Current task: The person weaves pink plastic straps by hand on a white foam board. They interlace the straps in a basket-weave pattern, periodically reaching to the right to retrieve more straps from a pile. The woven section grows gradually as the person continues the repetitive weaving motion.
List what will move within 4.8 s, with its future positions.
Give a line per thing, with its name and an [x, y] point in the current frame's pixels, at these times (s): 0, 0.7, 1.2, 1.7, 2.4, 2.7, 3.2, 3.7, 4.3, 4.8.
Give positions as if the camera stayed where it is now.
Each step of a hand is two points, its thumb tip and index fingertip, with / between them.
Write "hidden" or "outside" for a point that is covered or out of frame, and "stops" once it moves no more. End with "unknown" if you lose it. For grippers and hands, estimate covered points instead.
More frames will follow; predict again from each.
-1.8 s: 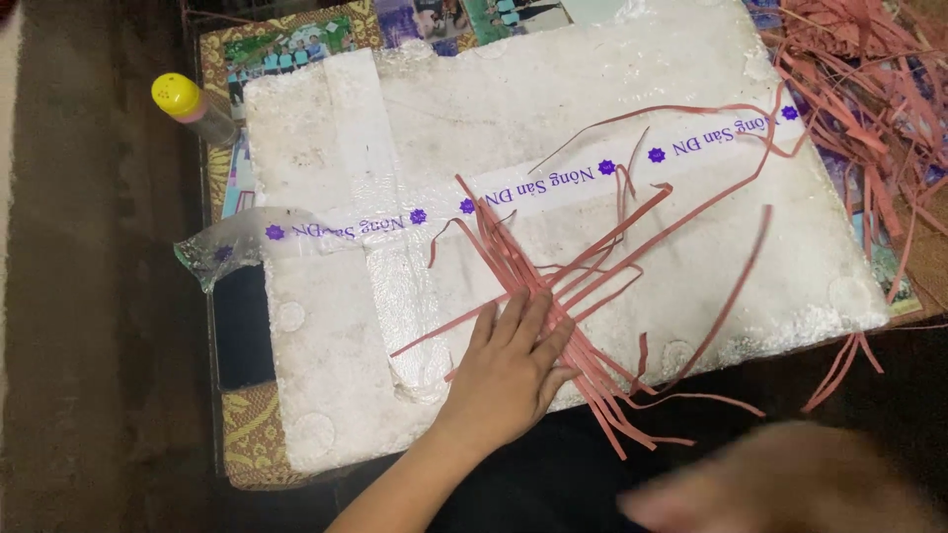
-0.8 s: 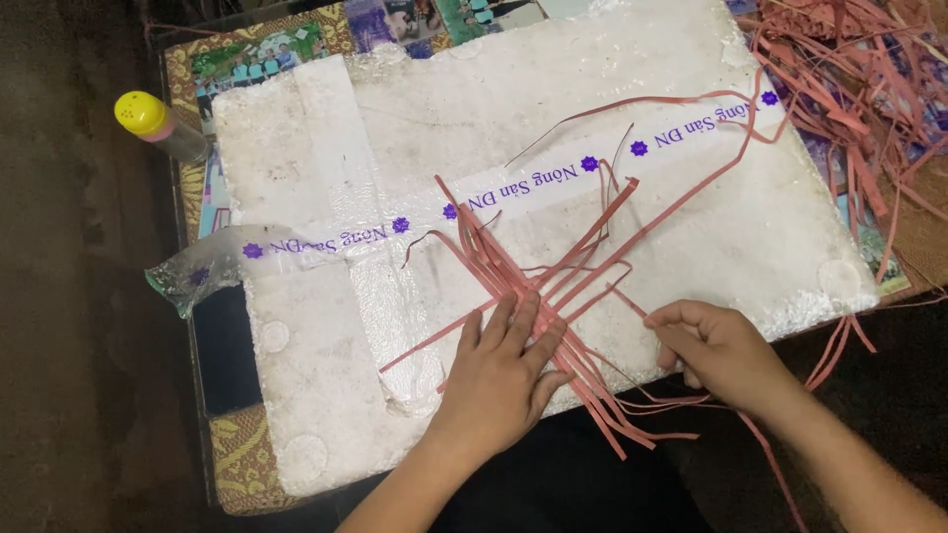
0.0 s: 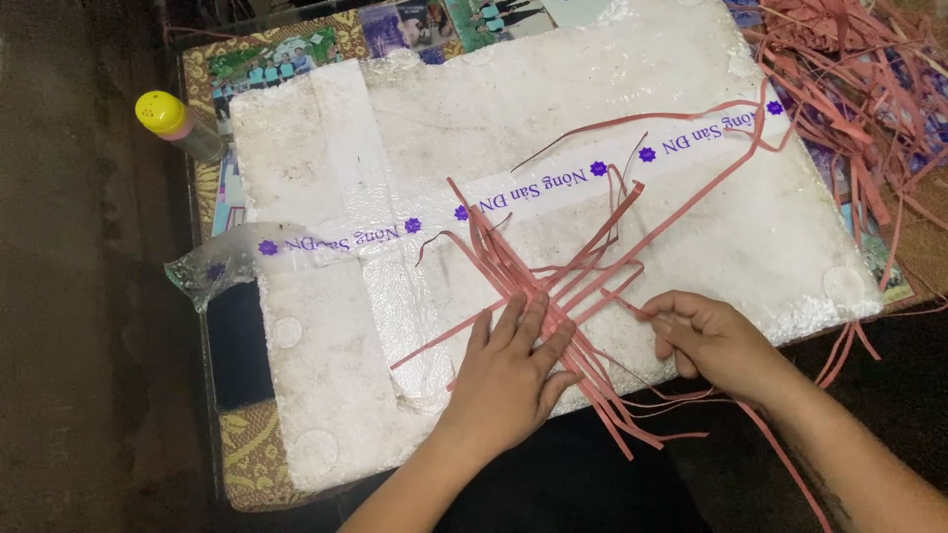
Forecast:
woven pink strap lattice: [550, 314] [555, 314] [551, 306] [533, 323] stops
single pink plastic strap: [772, 443] [911, 459] [715, 255] [721, 318] [727, 348] [716, 321] [715, 290] [733, 319] [528, 255] [528, 265]
left hand: [578, 375]/[571, 324] [580, 378]/[574, 324] [578, 374]/[568, 324] [548, 377]/[544, 345] [535, 345]/[530, 312] [534, 344]/[528, 311] [535, 344]/[531, 309] [536, 346]/[530, 313] stops
right hand: [657, 324]/[638, 321] [814, 296]/[793, 292] [583, 257]/[570, 260] [585, 282]/[579, 281] [571, 298]/[549, 295] [569, 276]/[552, 277] [569, 261]/[564, 266] [550, 263]/[534, 265] [546, 256]/[531, 259] [535, 256]/[519, 264]

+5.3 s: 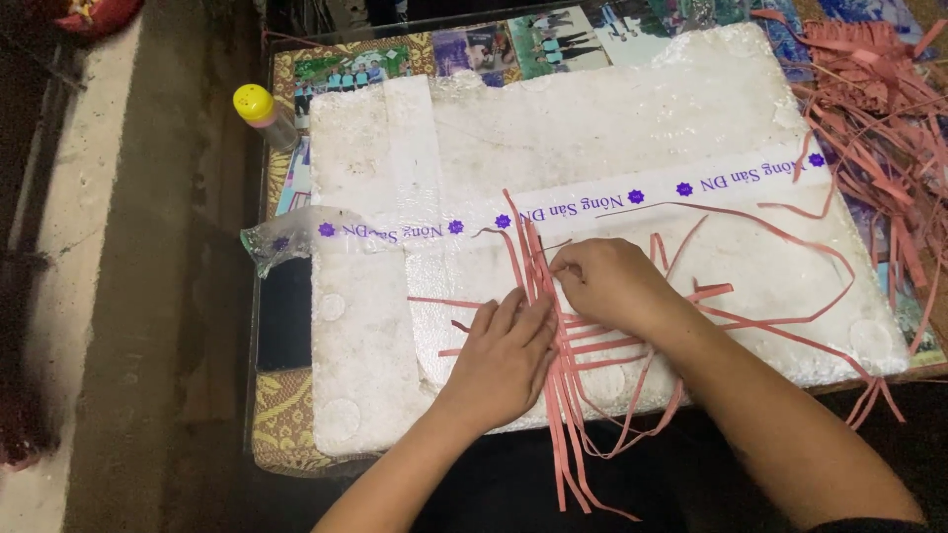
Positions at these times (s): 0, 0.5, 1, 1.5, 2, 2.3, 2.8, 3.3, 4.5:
single pink plastic strap: [720, 312] [723, 301] [719, 306] [719, 312] [721, 291] [725, 309] [721, 309] [725, 310] [734, 298]
right hand: [565, 275]/[554, 273] [565, 278]/[552, 279] [562, 281]/[557, 287] [561, 277]/[553, 284] [558, 278]/[555, 282] [558, 279]/[556, 270] [533, 281]/[529, 280] [539, 289]/[540, 288] [547, 290]/[543, 289]

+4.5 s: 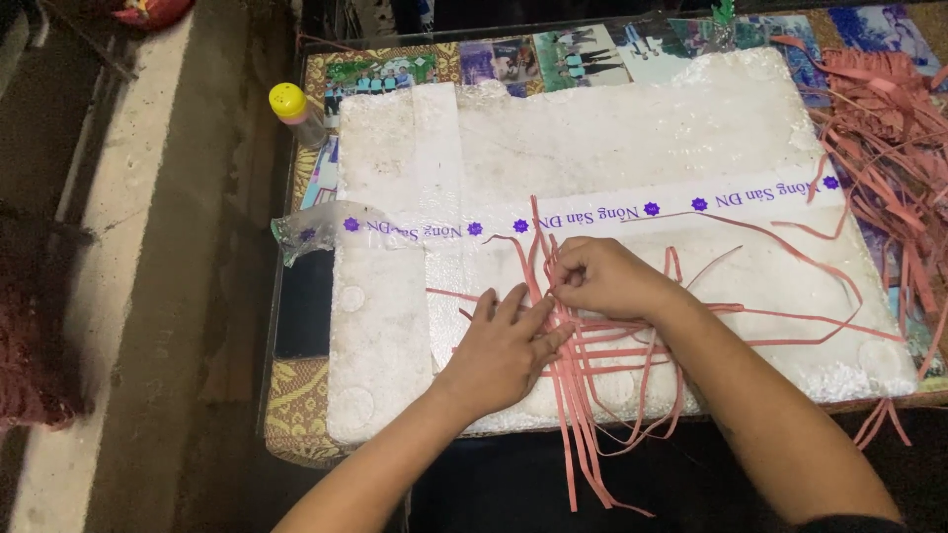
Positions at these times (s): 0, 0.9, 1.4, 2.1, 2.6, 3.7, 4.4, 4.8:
single pink plastic strap: [748, 311] [748, 312] [758, 316] [770, 331] [778, 332] [574, 317] [791, 401] [791, 401]
right hand: [563, 294]/[559, 293] [557, 297]/[562, 298] [552, 295]/[555, 297] [613, 304]/[612, 301] [611, 297]/[613, 302] [595, 309]/[596, 303] [550, 299]/[550, 296] [545, 287]/[551, 292]

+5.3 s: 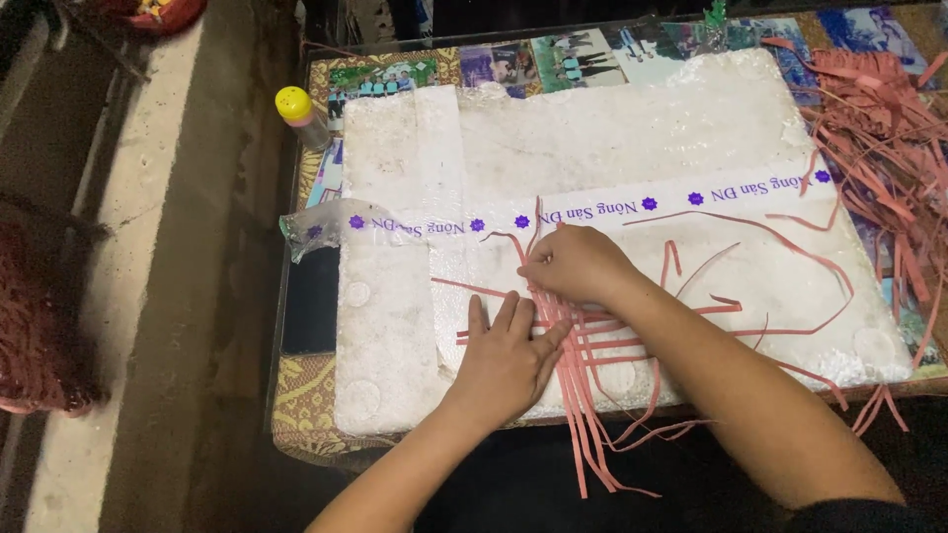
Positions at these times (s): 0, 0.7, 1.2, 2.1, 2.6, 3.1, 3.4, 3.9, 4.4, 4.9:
single pink plastic strap: [785, 366] [785, 366] [785, 366] [785, 366] [785, 366] [785, 366] [585, 277] [752, 297] [741, 278] [750, 294]
right hand: [535, 273]/[534, 279] [517, 291]/[517, 291] [540, 272]/[546, 281] [506, 285]/[512, 286] [543, 276]/[553, 276] [593, 274]/[592, 265] [620, 298]/[616, 294] [614, 286]/[612, 290] [602, 279]/[601, 278] [595, 278]/[590, 276]

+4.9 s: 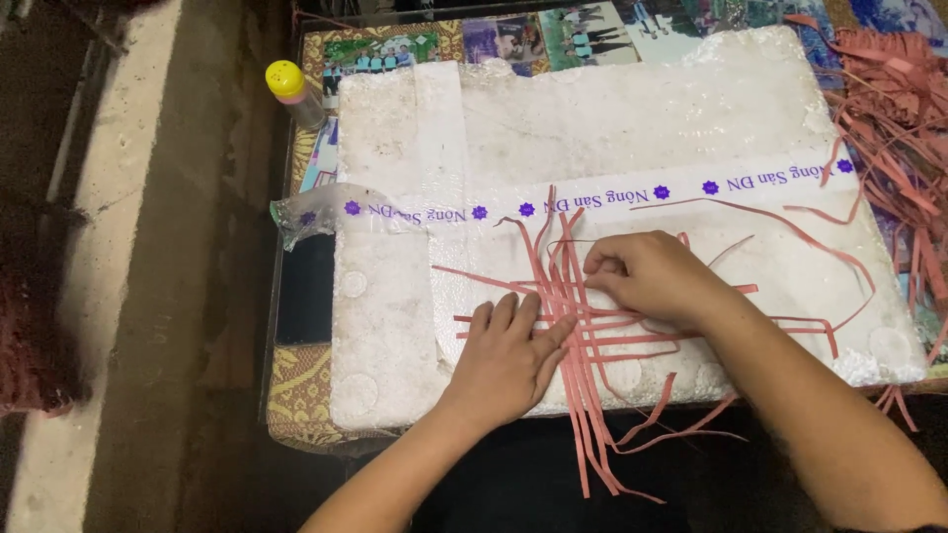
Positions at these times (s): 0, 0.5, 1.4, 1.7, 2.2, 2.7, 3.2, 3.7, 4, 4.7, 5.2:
woven pink strap lattice: [567, 315] [564, 315] [572, 316] [573, 316] [570, 315] [566, 323] [566, 321] [573, 319] [565, 312] [568, 308] [556, 286]
single pink plastic strap: [773, 318] [773, 314] [598, 288] [590, 286] [598, 280] [599, 292] [585, 290] [603, 292] [589, 285] [598, 277] [580, 253]
left hand: [564, 351]/[572, 322] [570, 363]/[570, 319] [577, 363]/[577, 321] [578, 364]/[578, 319] [574, 363]/[574, 319] [574, 372]/[573, 321] [573, 369]/[573, 318] [577, 365]/[575, 320] [575, 362]/[567, 314] [548, 344]/[552, 315] [544, 308]/[535, 275]
right hand: [598, 280]/[593, 276] [618, 278]/[617, 286] [603, 284]/[605, 296] [598, 282]/[597, 287] [612, 274]/[609, 283] [621, 301]/[622, 304] [591, 284]/[589, 292] [581, 350]/[582, 326] [576, 329]/[579, 307] [601, 345]/[596, 328] [562, 309]/[570, 273]

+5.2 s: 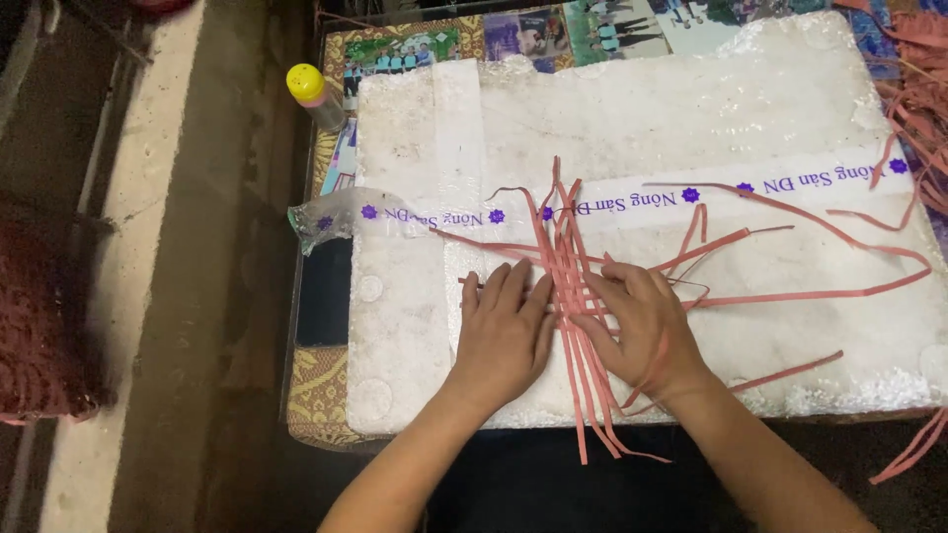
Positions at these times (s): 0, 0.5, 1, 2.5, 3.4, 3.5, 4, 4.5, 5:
left hand: [556, 316]/[549, 281] [566, 311]/[549, 271] [568, 312]/[546, 268] [568, 310]/[560, 269] [566, 308]/[541, 257] [567, 306]/[541, 259] [566, 309]/[545, 269] stops
right hand: [576, 317]/[585, 280] [577, 315]/[585, 273] [578, 315]/[586, 267] [573, 314]/[577, 269] [569, 316]/[569, 255] [569, 317]/[569, 256] [568, 317]/[572, 267] [571, 318]/[572, 260] [592, 320]/[600, 288]

